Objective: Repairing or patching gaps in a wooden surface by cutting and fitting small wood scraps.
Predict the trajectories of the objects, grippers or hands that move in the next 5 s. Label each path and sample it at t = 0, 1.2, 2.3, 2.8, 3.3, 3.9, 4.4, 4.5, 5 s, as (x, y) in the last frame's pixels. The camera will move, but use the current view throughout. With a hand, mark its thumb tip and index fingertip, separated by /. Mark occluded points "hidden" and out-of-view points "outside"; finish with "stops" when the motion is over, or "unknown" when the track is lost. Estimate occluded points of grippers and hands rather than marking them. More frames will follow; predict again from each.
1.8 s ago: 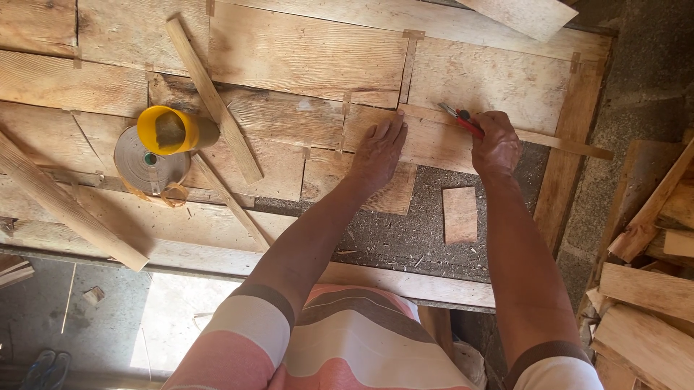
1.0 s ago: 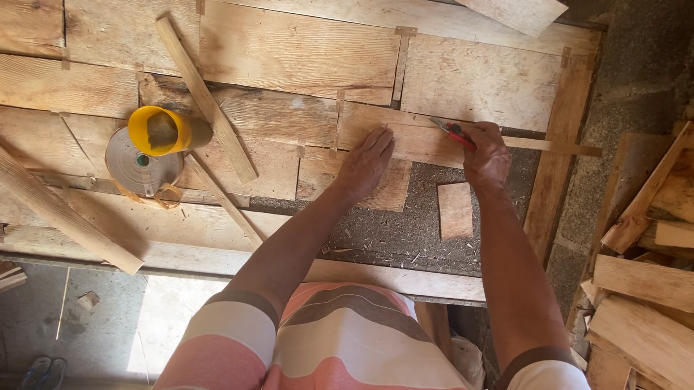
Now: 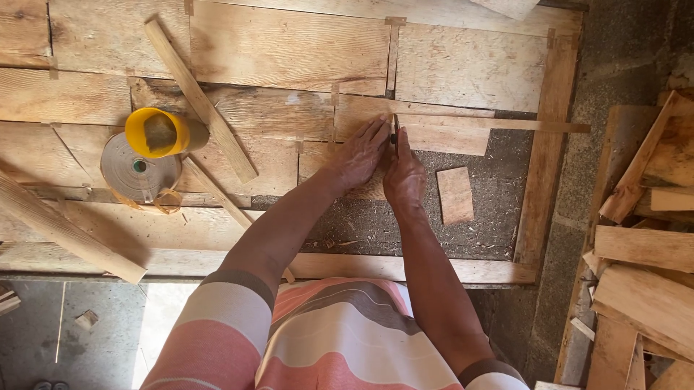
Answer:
red utility knife: (395, 139) (391, 141) (392, 134) (393, 133) (394, 144) (435, 163) (443, 173) (445, 176) (433, 172)
long thin wood strip: (490, 124) (484, 123) (485, 124) (481, 141) (480, 143) (459, 161) (460, 190) (462, 190) (440, 183)
left hand: (379, 148)/(385, 129) (376, 149)/(390, 132) (372, 145)/(381, 133) (376, 149)/(379, 140) (373, 126)/(378, 114) (369, 142)/(373, 145) (359, 174)/(364, 177) (358, 173)/(363, 177) (348, 198)/(357, 197)
right hand: (398, 153)/(405, 130) (395, 159)/(399, 132) (397, 153)/(400, 128) (393, 149)/(397, 120) (397, 161)/(403, 134) (417, 168)/(426, 157) (413, 176)/(421, 172) (415, 176)/(422, 173) (405, 182)/(409, 176)

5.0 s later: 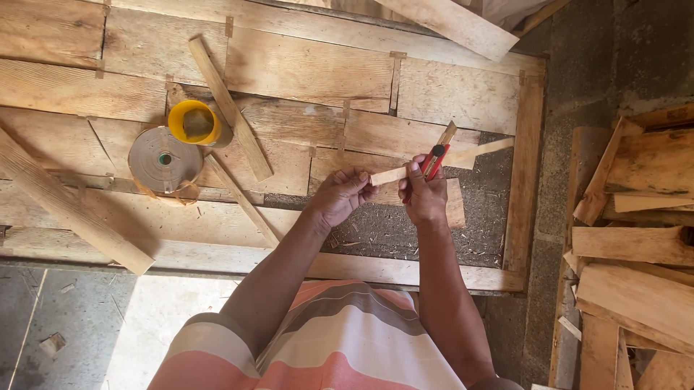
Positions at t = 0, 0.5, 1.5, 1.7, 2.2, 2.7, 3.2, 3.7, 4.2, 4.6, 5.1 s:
red utility knife: (437, 154) (423, 178) (402, 194) (398, 171) (386, 143) stops
long thin wood strip: (445, 159) (416, 181) (430, 192) stops
left hand: (364, 175)/(371, 175) (359, 173)/(362, 175) (370, 133)/(371, 134) (367, 132)/(367, 132) (372, 150)/(375, 137) (372, 152)/(376, 133) (372, 152)/(376, 132) (364, 152)/(373, 127) stops
right hand: (413, 163)/(416, 159) (400, 191)/(401, 187) (402, 207)/(406, 197) (399, 184)/(406, 165) (389, 158)/(391, 139) (392, 158)/(393, 138) (392, 158)/(393, 137) (387, 152)/(388, 134) (386, 153)/(385, 134) (386, 157)/(385, 139) (388, 159)/(390, 138)

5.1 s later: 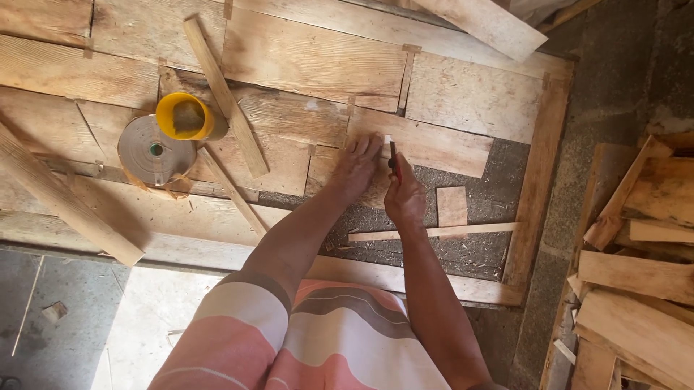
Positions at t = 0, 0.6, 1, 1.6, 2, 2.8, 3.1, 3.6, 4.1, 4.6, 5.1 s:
red utility knife: (394, 161) (389, 155) (390, 154) (394, 163) (383, 215) (386, 223) stops
tiny square wood chip: (387, 140) (384, 142) (386, 141) (387, 140) (383, 147) (395, 171) (389, 174) (393, 166) (392, 154) (390, 123) (392, 119)
left hand: (368, 171)/(377, 144) (372, 167)/(379, 144) (371, 170)/(379, 147) (370, 169)/(376, 146) (371, 146)/(378, 145) (392, 179)/(394, 160) (389, 179)/(395, 167) (390, 169)/(392, 163) (389, 153)/(390, 148) (373, 136)/(384, 124) (373, 141)/(383, 120)
right hand: (395, 178)/(399, 155) (392, 174)/(396, 150) (392, 170)/(395, 150) (397, 182)/(400, 162) (389, 224)/(393, 213) (400, 176)/(399, 181) (402, 195)/(398, 195) (398, 171)/(393, 165) (395, 158)/(393, 153) (400, 122)/(403, 117) (396, 119)/(396, 112)

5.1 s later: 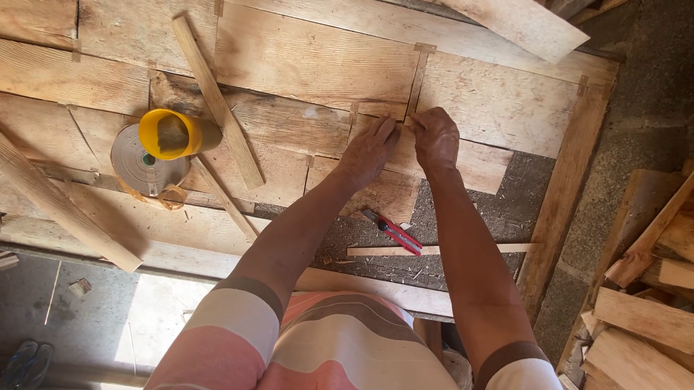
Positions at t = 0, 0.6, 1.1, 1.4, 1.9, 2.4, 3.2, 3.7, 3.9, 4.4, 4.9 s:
tiny square wood chip: (407, 124) (408, 119) (409, 118) (410, 118) (410, 118) (410, 117) (411, 117) (409, 116) (410, 114) (419, 118) (421, 116)
left hand: (384, 148)/(397, 125) (393, 144)/(403, 116) stops
right hand: (412, 124)/(412, 115) (411, 121)/(413, 115) (417, 121)/(418, 117) (416, 120)/(417, 119) (422, 120)/(421, 116) (417, 119)/(417, 116) (421, 122)/(420, 114) (417, 118)/(421, 116) (416, 113)/(422, 114) (423, 114)/(426, 115) (426, 115)/(425, 110)

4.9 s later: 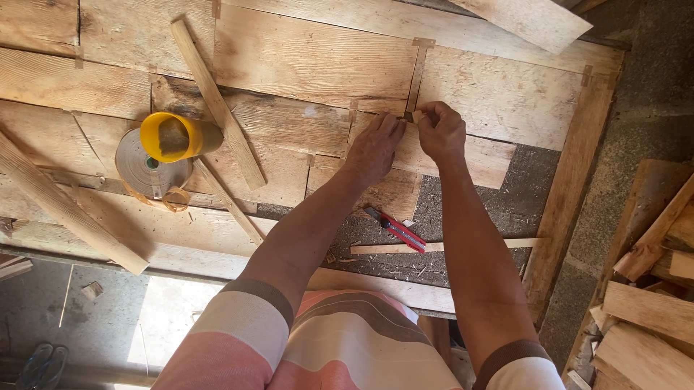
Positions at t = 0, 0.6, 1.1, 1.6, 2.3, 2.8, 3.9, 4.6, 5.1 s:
small rectangular wood piece: (470, 209) (470, 209) (470, 209) (470, 209) (470, 209) (470, 209) (447, 307) (464, 290) (395, 285)
tiny square wood chip: (418, 116) (412, 112) hidden hidden (329, 304) (322, 289) (318, 271) stops
left hand: (390, 148)/(401, 118) (389, 146)/(400, 115) (382, 146)/(399, 121) (347, 211)/(349, 198) (243, 250)/(234, 248) (248, 255)/(239, 254) (250, 261)/(240, 254) (255, 263)/(245, 254) (257, 267)/(251, 260)
right hand: (422, 115)/(422, 110) (416, 110)/(419, 111) (426, 138)/(417, 137) (438, 211)/(439, 202) (353, 274)/(349, 268) (346, 263)/(345, 254) (454, 261)/(463, 251) (449, 246)/(498, 237) (397, 239)/(438, 215)

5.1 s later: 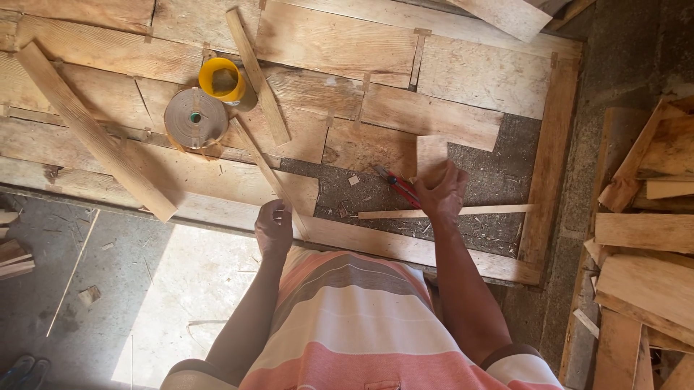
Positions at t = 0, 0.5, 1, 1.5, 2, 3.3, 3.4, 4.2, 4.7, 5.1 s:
red utility knife: (401, 188) (401, 188) (401, 188) (401, 188) (401, 188) (420, 186) (417, 177) (403, 153) stops
small rectangular wood piece: (432, 160) (459, 172) (472, 174) (413, 161) (410, 153) (405, 162) (407, 160) (411, 153) stops
left hand: (289, 207)/(282, 203) (295, 213)/(284, 207) (302, 211)/(285, 201) (315, 197)/(306, 192) (321, 201)/(313, 193) (391, 188)/(393, 163) (397, 194)/(402, 158) (394, 173)/(400, 159) (393, 176)/(398, 160) (392, 179)/(398, 157)
right hand: (416, 183)/(451, 159) (440, 194)/(475, 173) (453, 194)/(491, 176) (397, 184)/(433, 157) (375, 182)/(380, 157) (414, 185)/(422, 181) (412, 182)/(422, 174) (401, 164)/(412, 148) stops

